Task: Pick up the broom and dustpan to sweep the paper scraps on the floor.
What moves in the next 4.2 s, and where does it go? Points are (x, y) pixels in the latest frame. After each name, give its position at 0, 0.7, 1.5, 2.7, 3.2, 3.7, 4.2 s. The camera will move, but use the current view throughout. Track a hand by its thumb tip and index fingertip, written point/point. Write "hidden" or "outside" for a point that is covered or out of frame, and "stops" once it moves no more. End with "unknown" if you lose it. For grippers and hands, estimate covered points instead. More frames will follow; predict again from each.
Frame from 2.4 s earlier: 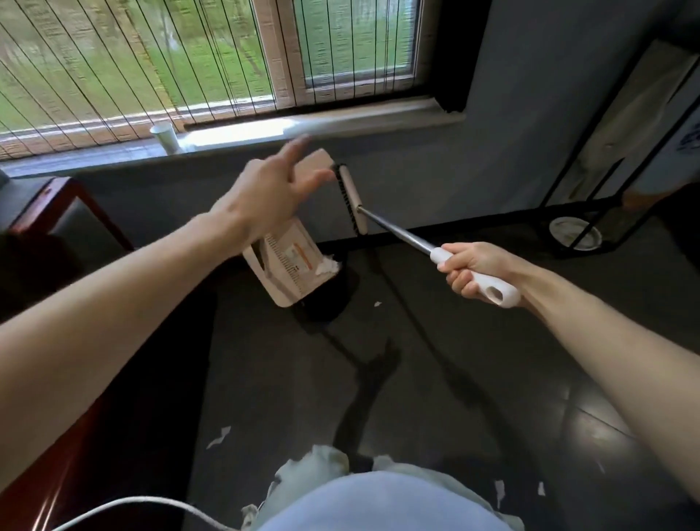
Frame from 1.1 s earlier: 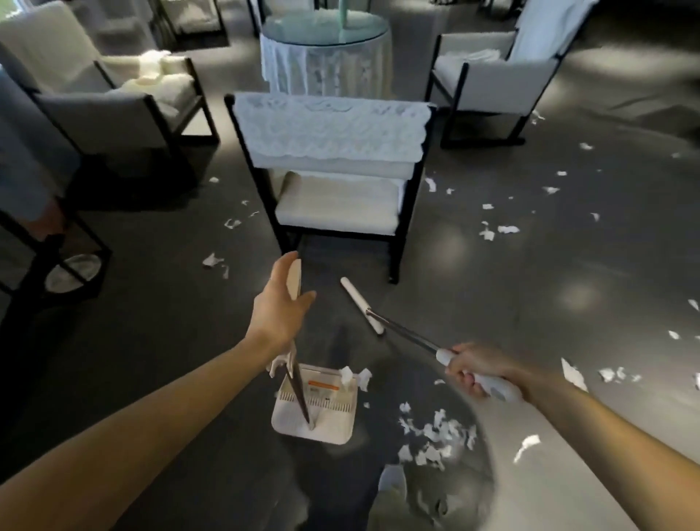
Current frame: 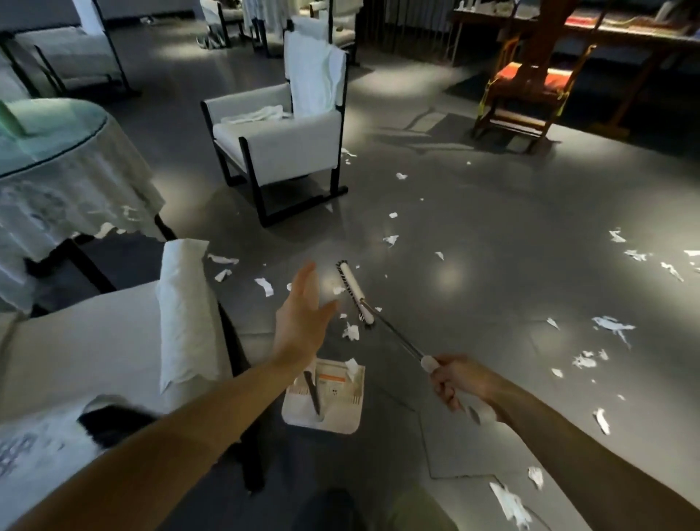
broom with white grip and metal shaft: (400, 337) (446, 152) (454, 83) (395, 52) (375, 53) (356, 64) (374, 62)
beige long-handled dustpan: (322, 392) (413, 175) (439, 102) (407, 61) (395, 57) (382, 56) (386, 57)
cluster of white paper scraps: (348, 154) (348, 154) (348, 154) (348, 154) (378, 55) (366, 52) (377, 47)
left hand: (335, 295)/(311, 260) (409, 131)/(392, 116) (426, 78)/(416, 69) (392, 54)/(383, 49) (385, 54)/(376, 51) (375, 57)/(369, 52) (375, 56)/(369, 53)
right hand: (430, 384)/(425, 372) (464, 170)/(458, 170) (466, 89)/(464, 93) (404, 53)/(402, 53) (383, 52)/(381, 54) (363, 64)/(364, 63) (381, 59)/(380, 60)

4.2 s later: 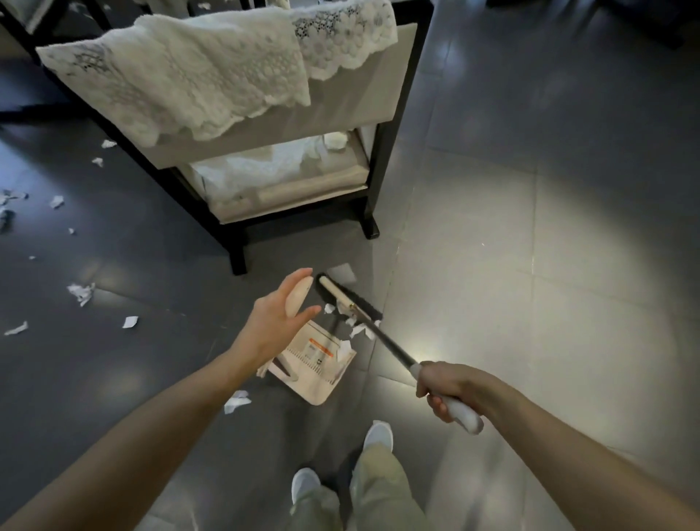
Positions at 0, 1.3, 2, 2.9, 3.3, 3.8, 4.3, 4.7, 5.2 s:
broom with white grip and metal shaft: (390, 345) (315, 425) (302, 426) outside outside outside outside outside outside
beige long-handled dustpan: (306, 361) (255, 441) outside outside outside outside outside outside outside
left hand: (318, 307)/(312, 268) (248, 372)/(233, 335) outside outside outside outside outside outside outside
right hand: (421, 392)/(419, 389) (374, 460)/(360, 452) (348, 441)/(344, 454) outside outside outside outside outside outside

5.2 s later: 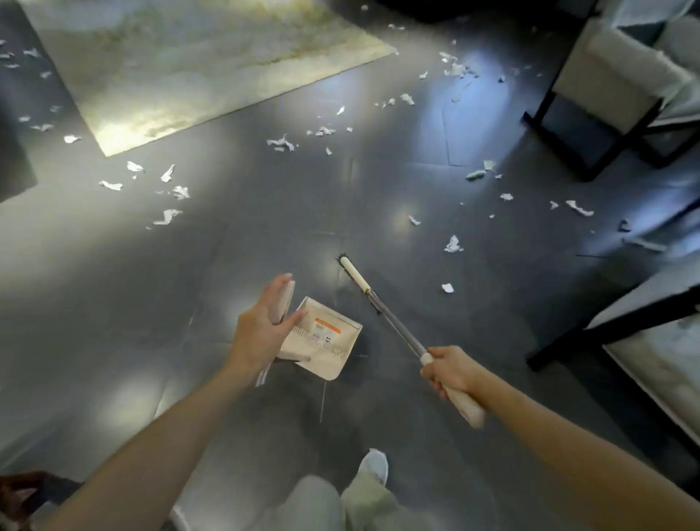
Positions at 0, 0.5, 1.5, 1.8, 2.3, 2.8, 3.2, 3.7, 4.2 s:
broom with white grip and metal shaft: (398, 326) (488, 253) (512, 170) (518, 171) (475, 135) (468, 118) (516, 113) (564, 120) (535, 99)
beige long-handled dustpan: (316, 337) (414, 231) (455, 178) (442, 156) (430, 136) (435, 129) (461, 120) (509, 107) (515, 97)
crumpled white paper scrap: (453, 244) (453, 244) (453, 244) (453, 244) (470, 131) hidden hidden hidden hidden
left hand: (305, 310)/(296, 275) (413, 211)/(417, 181) (442, 147)/(445, 124) (432, 131)/(436, 108) (416, 107)/(423, 89) (427, 99)/(435, 86) (450, 87)/(462, 70) (502, 83)/(510, 74) (509, 71)/(518, 60)
right hand: (427, 374)/(424, 364) (501, 286)/(497, 285) (526, 190)/(522, 194) (522, 188)/(523, 194) (478, 156)/(476, 153) (485, 132)/(481, 133) (524, 128)/(520, 134) (572, 133)/(567, 141) (552, 106)/(542, 116)

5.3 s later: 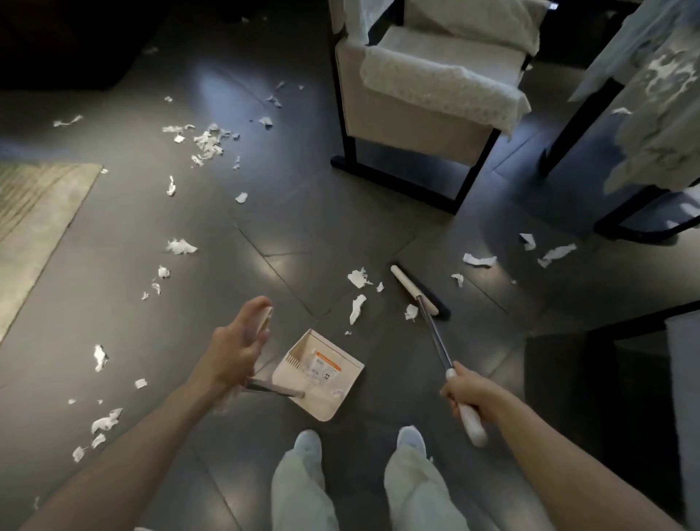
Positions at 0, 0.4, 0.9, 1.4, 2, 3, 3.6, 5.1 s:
broom with white grip and metal shaft: (436, 337) (399, 332) (318, 348) (328, 303) (304, 357) (588, 261) (546, 226) (645, 143)
beige long-handled dustpan: (314, 374) (275, 354) (270, 358) (231, 357) (239, 345) (473, 232) (506, 188) (607, 122)
long white paper scrap: (357, 309) (357, 309) (314, 321) (240, 315) hidden hidden hidden hidden
crumpled white paper scrap: (359, 278) (359, 278) (278, 276) (279, 279) hidden hidden hidden hidden
curved white paper strip: (479, 261) (479, 261) (479, 261) (479, 261) (479, 261) (479, 261) (519, 188) hidden
long twisted paper scrap: (557, 254) (557, 254) (557, 254) (557, 254) (557, 254) (557, 254) (557, 254) (616, 110)
left hand: (263, 328)/(266, 302) (256, 307)/(261, 285) (258, 289)/(262, 267) (200, 307)/(199, 285) (217, 281)/(219, 262) (445, 186)/(456, 170) (514, 148)/(530, 133) (621, 84)/(640, 72)
right hand: (447, 395)/(453, 361) (401, 393)/(414, 360) (332, 395)/(332, 389) (345, 348)/(351, 323) (340, 401)/(331, 366) (593, 301)/(589, 288) (565, 253)/(561, 244) (670, 159)/(654, 168)

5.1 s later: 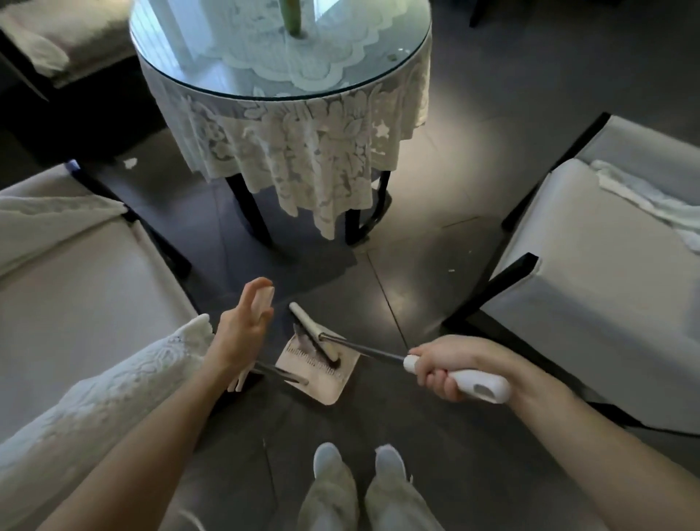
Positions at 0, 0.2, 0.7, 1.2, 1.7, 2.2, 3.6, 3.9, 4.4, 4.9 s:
broom with white grip and metal shaft: (370, 351) (395, 315) (501, 208) (489, 213) (458, 218) (519, 157) (455, 189) (453, 211) (441, 170) (510, 137)
beige long-handled dustpan: (313, 365) (325, 341) (401, 243) (420, 210) (412, 210) (442, 165) (410, 162) (403, 163) (402, 158) (426, 132)
long twisted paper scrap: (303, 342) (318, 323) (367, 281) (382, 274) hidden hidden hidden hidden hidden hidden
left hand: (268, 304)/(270, 284) (291, 287)/(295, 266) (379, 207)/(387, 189) (409, 173)/(416, 157) (413, 165)/(424, 148) (439, 133)/(449, 119) (431, 129)/(444, 118) (435, 132)/(450, 124) (429, 128)/(443, 119) (433, 103)/(446, 90)
right hand: (421, 379)/(405, 361) (447, 356)/(426, 325) (509, 241)/(500, 239) (497, 241)/(486, 247) (491, 247)/(481, 246) (527, 183)/(518, 184) (448, 217)/(453, 212) (430, 229)/(450, 234) (451, 191)/(453, 193) (511, 158)/(508, 157)

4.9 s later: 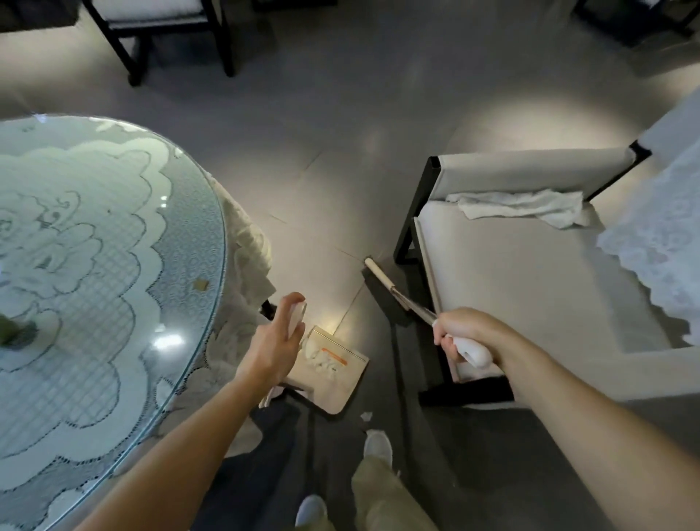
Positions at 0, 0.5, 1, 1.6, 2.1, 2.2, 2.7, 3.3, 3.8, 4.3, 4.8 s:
broom with white grip and metal shaft: (416, 309) (405, 298) (412, 415) (473, 504) outside outside outside outside outside hidden hidden
beige long-handled dustpan: (322, 371) (332, 345) (321, 429) outside outside outside outside outside outside outside hidden
left hand: (300, 320)/(305, 298) (292, 298)/(294, 276) (296, 359)/(298, 338) outside outside outside outside outside outside outside unknown
right hand: (439, 341)/(432, 337) (431, 332)/(421, 329) (488, 445)/(457, 415) outside outside outside outside unknown

